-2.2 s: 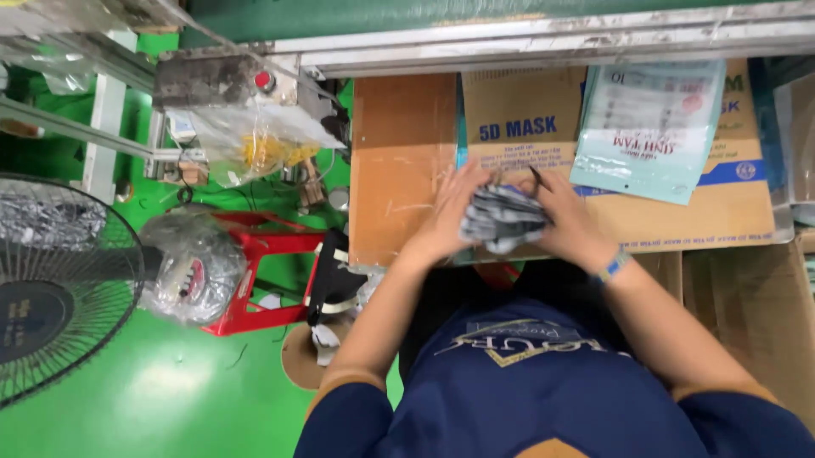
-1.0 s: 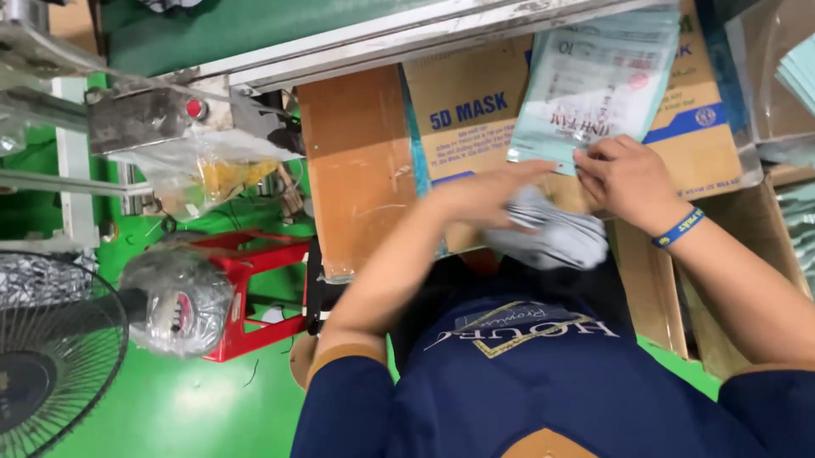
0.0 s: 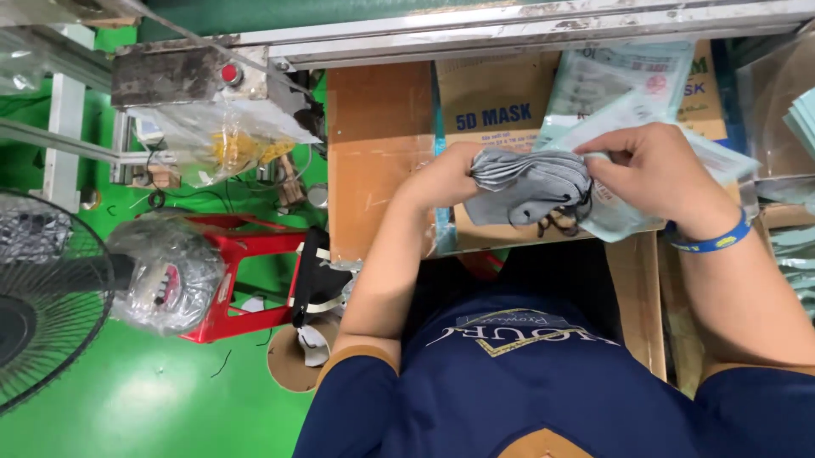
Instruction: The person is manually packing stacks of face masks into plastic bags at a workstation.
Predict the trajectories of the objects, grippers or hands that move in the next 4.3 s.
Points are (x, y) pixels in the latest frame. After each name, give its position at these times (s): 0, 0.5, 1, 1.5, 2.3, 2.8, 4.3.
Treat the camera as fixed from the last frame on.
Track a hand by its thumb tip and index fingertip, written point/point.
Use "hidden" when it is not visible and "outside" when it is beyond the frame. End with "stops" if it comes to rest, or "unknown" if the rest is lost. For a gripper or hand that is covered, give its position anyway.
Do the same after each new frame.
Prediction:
stack of grey face masks: (528, 187) (540, 150) (547, 252) (549, 269) (574, 267) (550, 251) hidden
teal printed plastic mask bag: (649, 165) (576, 139) (547, 251) (545, 265) (571, 264) (546, 243) hidden
stack of grey face masks: outside outside outside outside outside outside (504, 65)
left hand: (497, 190)/(521, 164) (517, 179)/(522, 160) (550, 265)/(542, 254) (527, 247)/(523, 235) (542, 255)/(537, 240) (495, 233)/(479, 223) (502, 147)/(481, 92)
right hand: (592, 166)/(576, 152) (522, 203)/(523, 153) (560, 258)/(554, 234) (565, 240)/(553, 226) (596, 248)/(585, 231) (595, 248)/(590, 210) (494, 168)/(505, 118)

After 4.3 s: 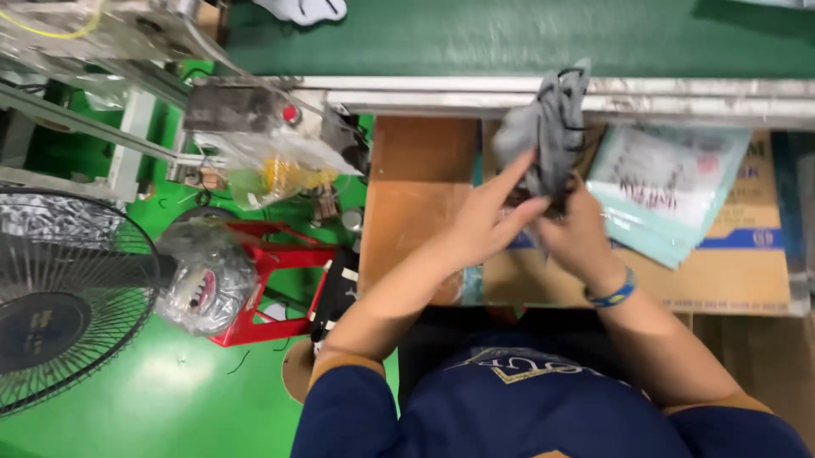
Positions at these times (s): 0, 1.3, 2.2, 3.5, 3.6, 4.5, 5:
stack of grey face masks: (545, 137) (534, 277) (591, 292) (595, 228) (635, 210) (724, 384) outside
teal printed plastic mask bag: (662, 188) (662, 188) (653, 175) (653, 209) (644, 201) (688, 360) (674, 10)
left hand: (533, 202)/(519, 148) (525, 275)/(528, 235) (558, 283)/(586, 225) (560, 229)/(564, 207) (562, 242)/(573, 224) (555, 298)/(559, 291) (531, 83)/(531, 43)
right hand: (524, 219)/(540, 172) (546, 286)/(544, 251) (622, 243)/(631, 238) (566, 249)/(578, 203) (566, 254)/(572, 225) (619, 308)/(615, 296) (757, 266)/(754, 245)

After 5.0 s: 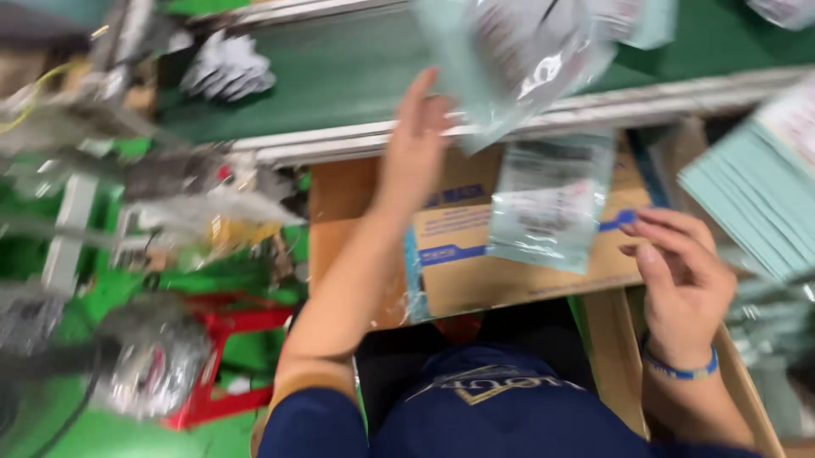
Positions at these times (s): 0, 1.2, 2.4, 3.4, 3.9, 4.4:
stack of grey face masks: (528, 51) outside outside hidden hidden hidden
teal printed plastic mask bag: (516, 61) outside outside hidden hidden hidden
stack of grey face masks: (227, 69) (227, 69) (482, 180) (457, 274) (452, 268) (443, 265)
left hand: (448, 124)/(443, 92) (442, 197)/(428, 152) (478, 212)/(460, 169) (448, 277)/(443, 246) (453, 281)/(446, 253) (440, 277)/(437, 267)
right hand: (647, 249)/(640, 232) (601, 235)/(626, 213) (490, 229)/(496, 197) (481, 285)/(476, 239) (485, 275)/(482, 255) (495, 264)/(496, 257)

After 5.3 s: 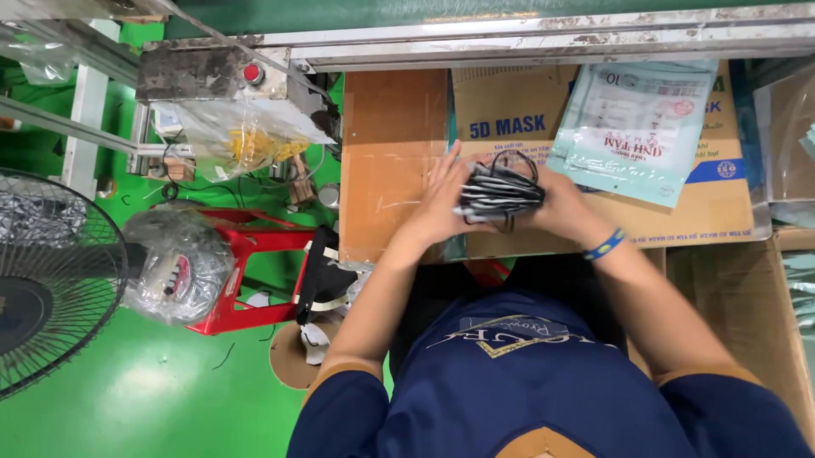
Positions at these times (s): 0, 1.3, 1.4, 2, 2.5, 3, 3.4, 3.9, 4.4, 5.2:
stack of grey face masks: (500, 191) (437, 206) (442, 136) (565, 258) (560, 172) (573, 169) (595, 254) (572, 235) (570, 247) (561, 271)
teal printed plastic mask bag: (634, 131) (634, 131) (641, 119) (640, 132) (659, 162) (601, 148) (604, 251) (574, 233) (571, 244) (564, 262)
left hand: (490, 222)/(486, 164) (464, 181)/(459, 158) (452, 154)/(444, 134) (564, 259)/(568, 236) (540, 179)/(535, 158) (540, 203)/(552, 191) (566, 263)/(580, 247) (564, 245)/(563, 232) (547, 239)/(545, 223) (536, 252)/(521, 242)
right hand: (509, 222)/(506, 167) (616, 189)/(612, 160) (621, 193)/(618, 163) (605, 167)/(591, 155) (563, 190)/(571, 149) (541, 220)/(542, 176) (577, 241)/(580, 187) (578, 212)/(573, 207) (581, 218)/(578, 205) (602, 235)/(595, 229)

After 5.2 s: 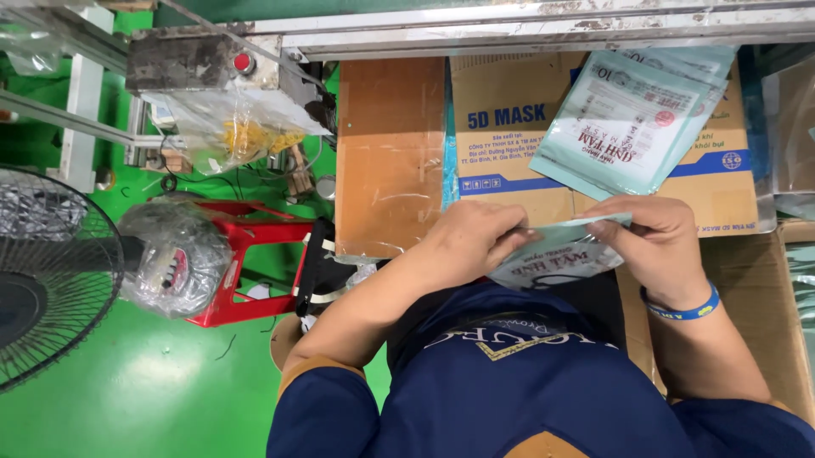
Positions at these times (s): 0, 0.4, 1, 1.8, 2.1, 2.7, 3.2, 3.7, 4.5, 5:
stack of grey face masks: (558, 261) (581, 239) (562, 250) outside stops
teal printed plastic mask bag: (560, 252) (588, 229) (564, 239) outside stops
stack of grey face masks: hidden hidden hidden outside (517, 24) (474, 187) (478, 207) (525, 182) (557, 240) (564, 233)
left hand: (531, 242)/(516, 232) (511, 231)/(497, 225) (523, 214)/(510, 202) outside (516, 74)/(504, 39) (465, 219)/(452, 155) (470, 213)/(464, 166) (489, 260)/(486, 162) (559, 244)/(567, 196) (553, 234)/(563, 185)
right hand: (599, 224)/(592, 218) (635, 204)/(634, 197) (622, 196)/(620, 200) (565, 65)/(563, 39) (481, 141)/(504, 64) (476, 207)/(481, 166) (484, 210)/(491, 171) (499, 226)/(495, 197) (600, 179)/(602, 172) (596, 143)/(580, 140)

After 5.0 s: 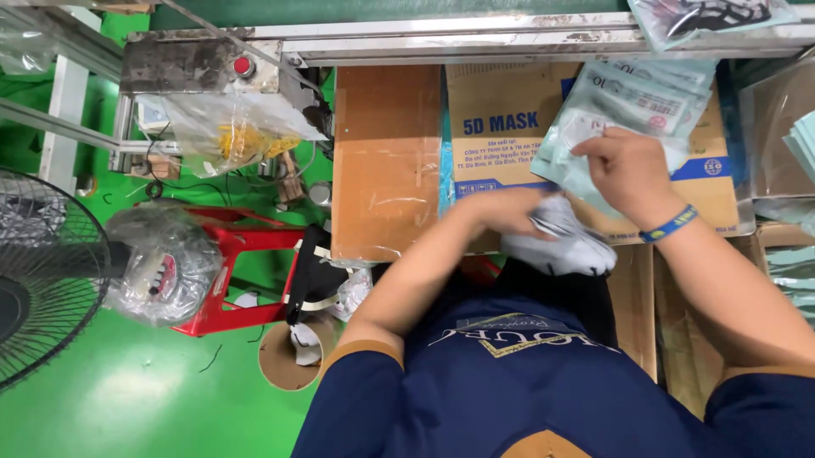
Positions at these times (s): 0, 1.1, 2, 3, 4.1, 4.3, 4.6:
stack of grey face masks: (560, 242) (569, 122) (542, 261) outside outside outside hidden
teal printed plastic mask bag: (611, 134) (576, 109) (547, 251) outside outside outside hidden
stack of grey face masks: hidden hidden hidden outside (467, 188) (456, 188) (457, 212)
left hand: (550, 243)/(559, 196) (514, 181)/(539, 173) (529, 231)/(516, 192) outside (464, 219)/(450, 130) (452, 227)/(442, 167) (458, 218)/(443, 169)
right hand: (591, 156)/(576, 152) (532, 219)/(528, 157) (560, 219)/(551, 210) (721, 35)/(721, 16) (488, 221)/(487, 163) (471, 222)/(470, 188) (466, 223)/(465, 184)

